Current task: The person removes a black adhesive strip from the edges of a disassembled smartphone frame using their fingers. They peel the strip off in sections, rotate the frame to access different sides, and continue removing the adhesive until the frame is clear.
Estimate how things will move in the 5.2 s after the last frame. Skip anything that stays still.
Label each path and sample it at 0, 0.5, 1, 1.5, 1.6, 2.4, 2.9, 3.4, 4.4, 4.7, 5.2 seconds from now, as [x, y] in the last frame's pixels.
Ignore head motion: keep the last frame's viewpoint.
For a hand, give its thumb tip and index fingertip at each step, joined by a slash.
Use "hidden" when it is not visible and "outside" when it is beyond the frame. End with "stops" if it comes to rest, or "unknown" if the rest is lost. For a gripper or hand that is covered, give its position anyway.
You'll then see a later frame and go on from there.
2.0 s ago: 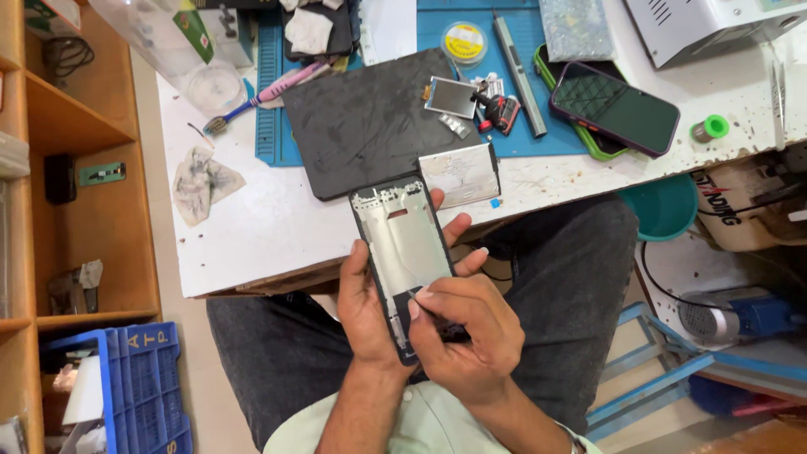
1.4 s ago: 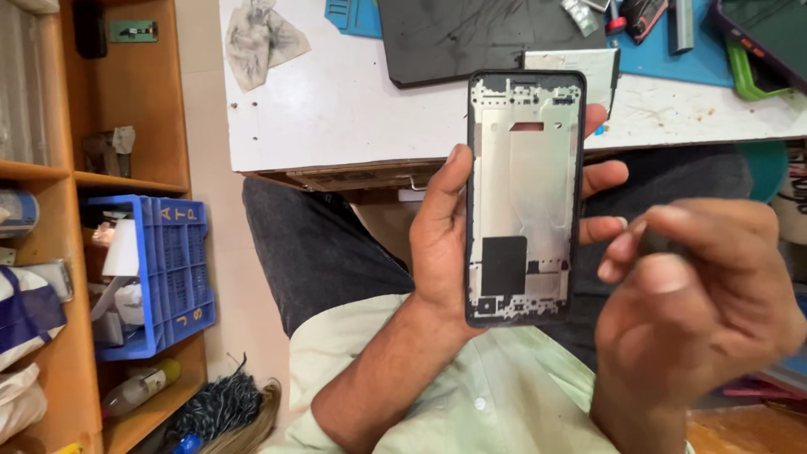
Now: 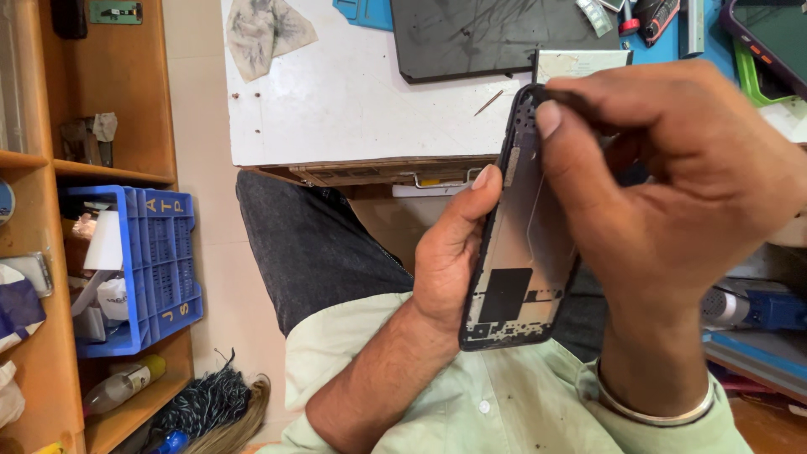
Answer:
disassembled smartphone frame: [526, 218] [521, 210] [497, 192] [513, 180] [517, 186] [507, 193] [519, 174] [504, 178] [526, 187] [525, 189] [469, 168]
small flat black strip: [567, 100] hidden hidden hidden [508, 155] hidden hidden hidden [478, 297] [481, 298] [516, 193]
left hand: [480, 173]/[535, 182] [467, 160]/[517, 173] [460, 127]/[553, 123] [468, 132]/[537, 143] [474, 134]/[525, 158] [468, 145]/[539, 139] [472, 130]/[540, 123] [464, 119]/[539, 112] [495, 128]/[569, 140] [493, 132]/[564, 143] [415, 122]/[499, 103]
right hand: [557, 115]/[567, 102] [523, 175]/[515, 166] [450, 278]/[451, 270] [489, 216]/[487, 214] [507, 154]/[516, 153] [524, 160]/[525, 168] [490, 191]/[495, 186] [455, 271]/[454, 271] [482, 288]/[472, 277] [491, 290]/[478, 277] [646, 136]/[657, 132]

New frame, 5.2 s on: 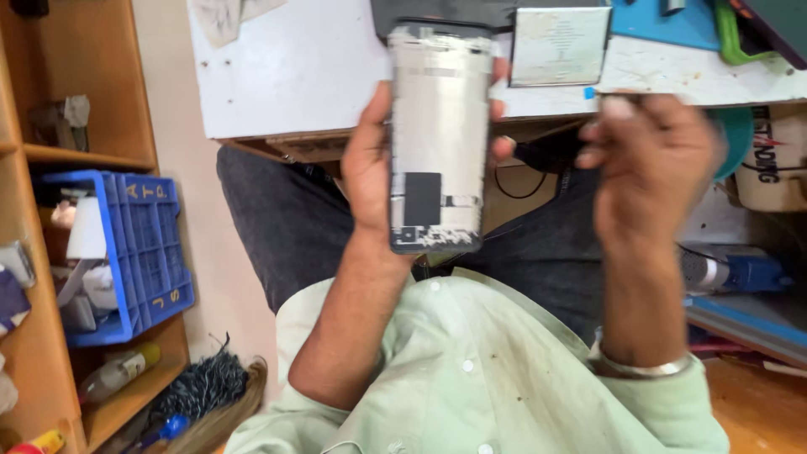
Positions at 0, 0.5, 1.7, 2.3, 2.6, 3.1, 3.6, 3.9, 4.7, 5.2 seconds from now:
disassembled smartphone frame: [439, 136] [440, 110] [460, 117] [485, 139] [486, 143] [484, 152] [491, 161] [496, 161] [489, 147] [488, 141]
small flat black strip: [487, 160] [520, 50] hidden [452, 263] [453, 265] hidden hidden hidden hidden hidden
left hand: [381, 89]/[466, 66] [378, 68]/[446, 22] [405, 64]/[491, 53] [449, 66]/[532, 84] [446, 68]/[529, 80] [456, 82]/[539, 92] [466, 100]/[537, 108] [474, 98]/[544, 115] [450, 84]/[524, 83] [441, 81]/[519, 70]
right hand: [617, 99]/[628, 95] [517, 53]/[529, 45] [471, 218]/[477, 205] [463, 256]/[444, 242] [464, 254]/[445, 247] [447, 249]/[428, 245] [457, 253]/[437, 248] [461, 254]/[442, 249] [450, 243]/[448, 239] [456, 244]/[448, 239]

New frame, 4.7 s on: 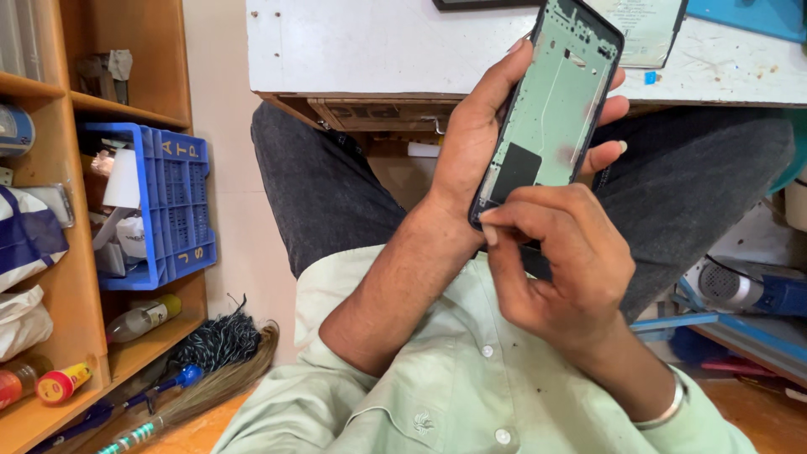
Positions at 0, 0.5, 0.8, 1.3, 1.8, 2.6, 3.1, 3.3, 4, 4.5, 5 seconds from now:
disassembled smartphone frame: [547, 122] [548, 115] [535, 106] [557, 100] [553, 129] [535, 79] [537, 106] [546, 101] [532, 93] [542, 185] [533, 200]
small flat black strip: hidden hidden hidden [541, 106] outside [500, 110] [588, 24] [599, 23] hidden hidden hidden
left hand: [515, 50]/[596, 55] [507, 45]/[592, 40] [488, 45]/[566, 34] [499, 49]/[589, 41] [511, 82]/[567, 39] [460, 36]/outside [485, 66]/outside [502, 82]/outside [413, 58]/outside [429, 52]/[607, 51] [465, 23]/[648, 59]
right hand: [498, 218]/[500, 211] [505, 219]/[500, 211] [508, 179]/[515, 170] [533, 110]/[542, 96] outside [495, 105]/[510, 87] [562, 24]/[574, 31] [572, 20]/[584, 24] [488, 128]/[503, 117] [526, 153]/[524, 131] [522, 180]/[522, 164]

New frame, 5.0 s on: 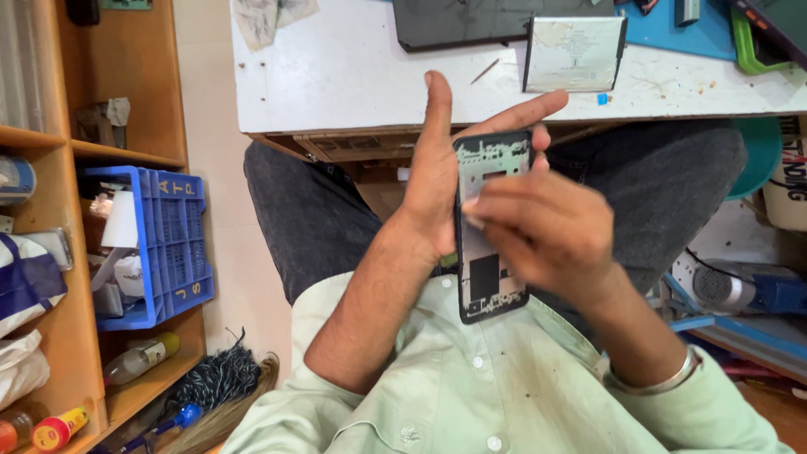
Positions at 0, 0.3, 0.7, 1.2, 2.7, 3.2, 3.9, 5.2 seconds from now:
disassembled smartphone frame: [494, 224] [487, 202] [487, 192] [461, 180] [511, 164] [505, 164] [496, 153] [493, 148]
small flat black strip: hidden hidden hidden hidden [549, 29] [512, 33] hidden hidden
left hand: [421, 72]/[580, 98] [423, 48]/[563, 72] [424, 45]/[552, 60] [391, 31]/[508, 39] [465, 102]/[541, 89] [463, 99]/[525, 105] [455, 83]/[515, 87] [443, 75]/[524, 85]
right hand: [484, 206]/[479, 194] [475, 211]/[467, 203] [483, 189]/[483, 177] [472, 263]/[470, 258] [532, 32]/[541, 23] [521, 42]/[522, 26] [505, 97]/[495, 80] [471, 162]/[464, 150]

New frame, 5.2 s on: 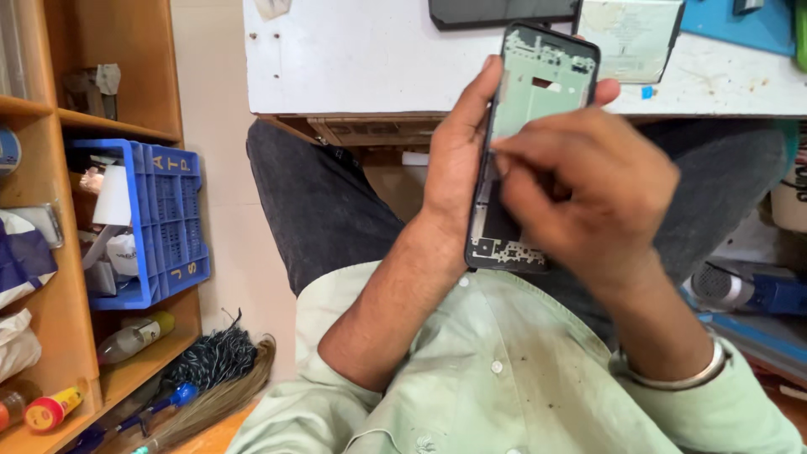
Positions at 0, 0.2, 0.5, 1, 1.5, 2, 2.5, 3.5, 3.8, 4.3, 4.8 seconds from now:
disassembled smartphone frame: [532, 149] [518, 153] [526, 157] [528, 161] [541, 170] [541, 177] [540, 179] [541, 180] stops
left hand: [485, 67]/[573, 83] [475, 63]/[563, 78] [484, 68]/[571, 78] [491, 70]/[578, 87] [511, 86]/[593, 102] [520, 92]/[599, 115] [520, 93]/[600, 119] [528, 95]/[606, 122] stops
right hand: [516, 163]/[512, 150] [487, 225]/[483, 212] [488, 244]/[482, 234] [494, 266]/[480, 257] [515, 280]/[492, 268] [531, 282]/[506, 271] [516, 273]/[499, 263] [499, 268]/[488, 257] [490, 262]/[481, 252] [506, 270]/[498, 258] [497, 262]/[494, 251]

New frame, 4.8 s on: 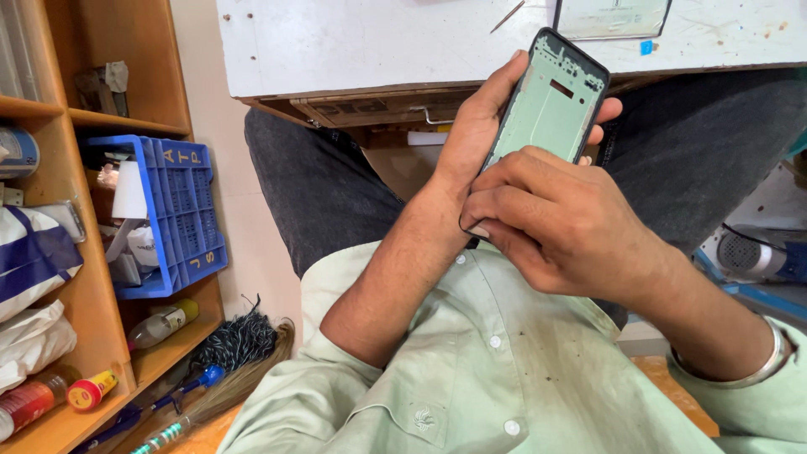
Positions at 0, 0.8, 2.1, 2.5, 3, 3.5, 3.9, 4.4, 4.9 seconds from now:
disassembled smartphone frame: [536, 144] [521, 118] [559, 130] [571, 129] [573, 138] [550, 101] [547, 97] [519, 110] [524, 112]
small flat black strip: hidden hidden hidden hidden hidden [595, 55] [580, 51] [562, 47] [574, 48]
left hand: [515, 54]/[592, 75] [473, 36]/[557, 36] [494, 59]/[564, 22] [516, 68]/[570, 24] [515, 94]/[576, 38] [512, 128]/[549, 46] [469, 123]/[547, 4] [478, 91]/[531, 39] [489, 108]/[529, 45]
right hand: [482, 227]/[476, 215] [494, 217]/[496, 205] [538, 83]/[547, 70] [561, 39]/[575, 31] [555, 65]/[574, 57] [583, 45]/[594, 51] [556, 64]/[582, 44] [540, 46]/[565, 29] [548, 38]/[558, 50]

